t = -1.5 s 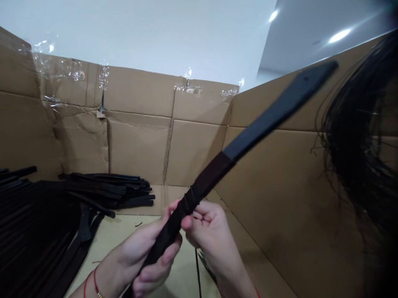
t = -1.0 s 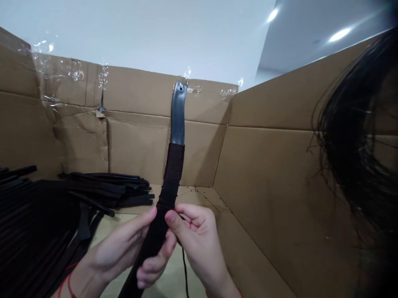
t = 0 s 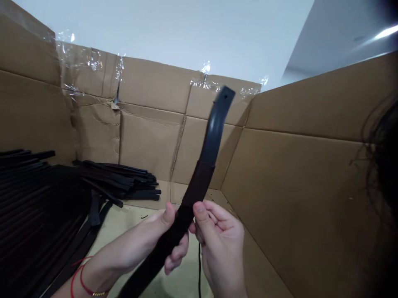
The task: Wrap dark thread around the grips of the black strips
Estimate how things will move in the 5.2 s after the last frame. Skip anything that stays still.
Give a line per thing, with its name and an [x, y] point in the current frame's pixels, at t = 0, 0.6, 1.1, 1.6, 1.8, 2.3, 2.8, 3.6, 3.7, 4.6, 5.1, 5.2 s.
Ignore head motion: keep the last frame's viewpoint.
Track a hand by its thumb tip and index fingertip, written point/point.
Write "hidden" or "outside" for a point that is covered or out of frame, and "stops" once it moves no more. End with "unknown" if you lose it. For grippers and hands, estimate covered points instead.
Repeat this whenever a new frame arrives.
curved black plastic strip: [192, 197] [197, 196] [212, 190] [198, 187] [204, 196] [197, 185] [202, 185] [196, 188] [197, 186] [202, 186] [198, 186] [210, 199]
dark thread: [200, 262] [193, 261] [200, 261] [195, 265] [196, 262] [190, 267] [197, 277] [194, 273] [191, 277] [200, 280] [195, 277] [201, 285]
left hand: [177, 201]/[185, 238] [187, 213]/[178, 233] [192, 220]/[181, 227] [180, 201]/[180, 226] [174, 197]/[177, 222] [174, 195]/[173, 212] [179, 201]/[177, 228] [176, 198]/[176, 229] [175, 194]/[169, 220] [182, 205]/[177, 222] [179, 205]/[176, 231] [180, 208]/[176, 239]
right hand: [192, 203]/[189, 213] [189, 203]/[181, 202] [197, 204]/[191, 196] [186, 197]/[179, 191] [184, 201]/[179, 205] [185, 197]/[182, 204] [189, 196]/[184, 201] [185, 198]/[184, 218] [186, 197]/[183, 213] [187, 202]/[179, 205] [182, 207]/[176, 207] [181, 219]/[176, 220]

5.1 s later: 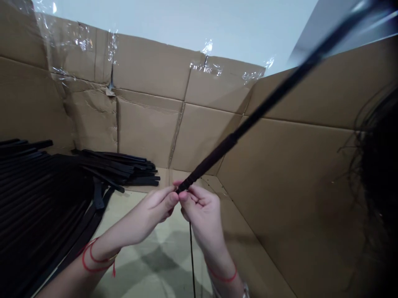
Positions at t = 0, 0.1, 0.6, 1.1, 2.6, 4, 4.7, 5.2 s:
curved black plastic strip: [197, 173] [207, 184] [217, 187] [182, 190] [129, 197] [180, 170] [184, 169] [189, 168]
dark thread: [192, 247] [196, 252] [217, 258] [196, 296] outside [178, 234] [178, 239] [186, 239]
left hand: [178, 190]/[176, 211] [179, 192]/[175, 218] [186, 198]/[181, 235] [173, 194]/[184, 197] [131, 195]/[133, 199] [166, 173]/[164, 196] [171, 183]/[167, 200] [170, 181]/[166, 201]
right hand: [181, 191]/[175, 191] [180, 201]/[175, 203] [210, 189]/[204, 194] [167, 205]/[164, 206] unknown

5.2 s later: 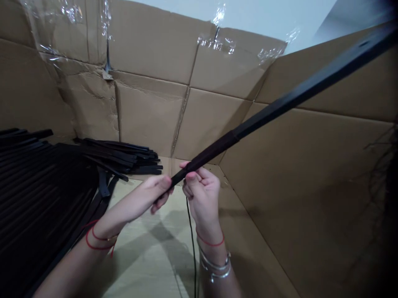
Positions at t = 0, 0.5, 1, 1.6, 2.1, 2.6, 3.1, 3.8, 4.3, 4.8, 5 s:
curved black plastic strip: [195, 163] [194, 165] [201, 164] [209, 160] [211, 171] [212, 162] [207, 167] [211, 162] [203, 166] [192, 155] [206, 162]
dark thread: [192, 237] [191, 238] [190, 240] [197, 245] [194, 243] [197, 245] [199, 248] [193, 243] [196, 245] [192, 241] [189, 246]
left hand: [175, 176]/[170, 195] [175, 178]/[167, 197] [171, 176]/[163, 196] [174, 183]/[166, 203] [171, 179]/[162, 201] [170, 183]/[159, 199] [173, 182]/[170, 211] [175, 181]/[168, 199] [180, 188]/[175, 206] [170, 177]/[168, 201] [164, 175]/[161, 218]
right hand: [187, 169]/[180, 166] [187, 169]/[178, 167] [189, 168]/[180, 172] [196, 176]/[182, 168] [188, 176]/[178, 172] unknown

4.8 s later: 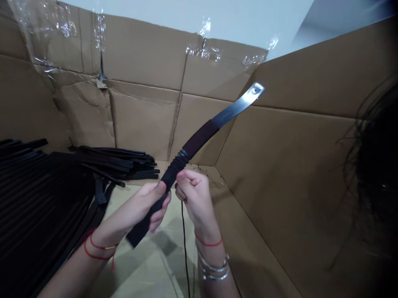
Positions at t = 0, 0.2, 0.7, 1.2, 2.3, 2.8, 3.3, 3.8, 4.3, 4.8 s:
curved black plastic strip: [183, 156] [196, 162] [172, 161] [182, 171] [160, 168] [161, 168] [163, 168] [169, 166] [181, 164] [186, 164]
dark thread: [185, 237] [181, 240] [186, 239] [191, 235] [174, 247] [177, 231] [180, 231] [180, 233] [177, 231] [177, 231]
left hand: [163, 178]/[162, 202] [158, 177]/[156, 218] [160, 169]/[167, 204] [171, 180]/[175, 218] [158, 171]/[159, 183] [152, 167]/[160, 192] [153, 169]/[164, 205] [159, 169]/[169, 201] [163, 180]/[169, 199] [166, 175]/[166, 203]
right hand: [179, 172]/[178, 189] [185, 182]/[174, 180] [162, 179]/[166, 184] [180, 172]/[184, 184] [159, 191]/[157, 193] [163, 180]/[166, 184] [164, 178]/[165, 184] [169, 174]/[170, 180] [168, 174]/[166, 169] [171, 174]/[166, 173]

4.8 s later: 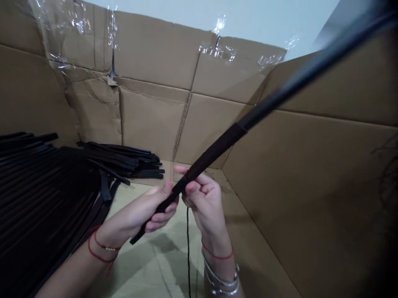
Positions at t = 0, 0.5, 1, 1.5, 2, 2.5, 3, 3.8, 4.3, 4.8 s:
curved black plastic strip: [198, 167] [204, 162] [206, 165] [204, 166] [203, 162] [203, 160] [207, 159] [213, 163] [205, 157] [187, 156]
dark thread: [188, 242] [194, 241] [199, 247] [200, 244] [196, 242] [195, 248] [200, 253] [208, 263] [195, 242] [201, 253]
left hand: [176, 178]/[174, 207] [182, 188]/[170, 198] [178, 179]/[175, 198] [180, 186]/[177, 207] [174, 178]/[170, 201] [175, 179]/[170, 199] [183, 190]/[176, 200] [180, 187]/[175, 212] [174, 178]/[177, 207] [167, 172]/[164, 212]
right hand: [183, 178]/[177, 176] [193, 174]/[183, 169] [194, 171]/[185, 176] [192, 175]/[179, 174] [180, 175]/[174, 171] [184, 175]/[179, 179] [188, 174]/[182, 175] [191, 179]/[183, 193] [184, 177]/[175, 172] [177, 180]/[178, 193]

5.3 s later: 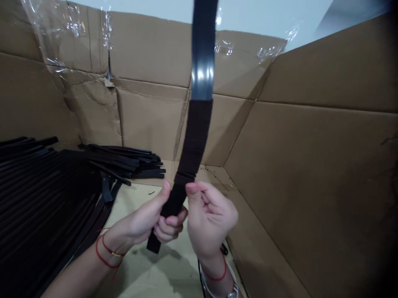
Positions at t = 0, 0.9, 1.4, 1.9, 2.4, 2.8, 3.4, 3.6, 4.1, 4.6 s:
curved black plastic strip: [188, 166] [179, 171] [179, 172] [184, 177] [205, 162] [205, 167] [196, 162] [196, 162] [193, 160] [196, 157]
dark thread: [200, 273] [201, 281] [200, 281] [190, 244] [195, 240] [200, 244] [195, 243] [195, 243] [188, 249] [197, 255]
left hand: [168, 174]/[167, 217] [164, 178]/[171, 211] [162, 177]/[164, 219] [165, 182]/[172, 223] [176, 181]/[169, 198] [181, 194]/[176, 207] [179, 188]/[179, 205] [173, 179]/[172, 204] [169, 176]/[168, 198] [173, 180]/[173, 201]
right hand: [183, 178]/[180, 194] [177, 181]/[175, 191] [177, 185]/[175, 196] [176, 191]/[166, 179] [188, 173]/[181, 173] [182, 179]/[178, 176] [185, 172]/[178, 177] [184, 173]/[176, 171] [186, 174]/[184, 191] [184, 170]/[187, 193]

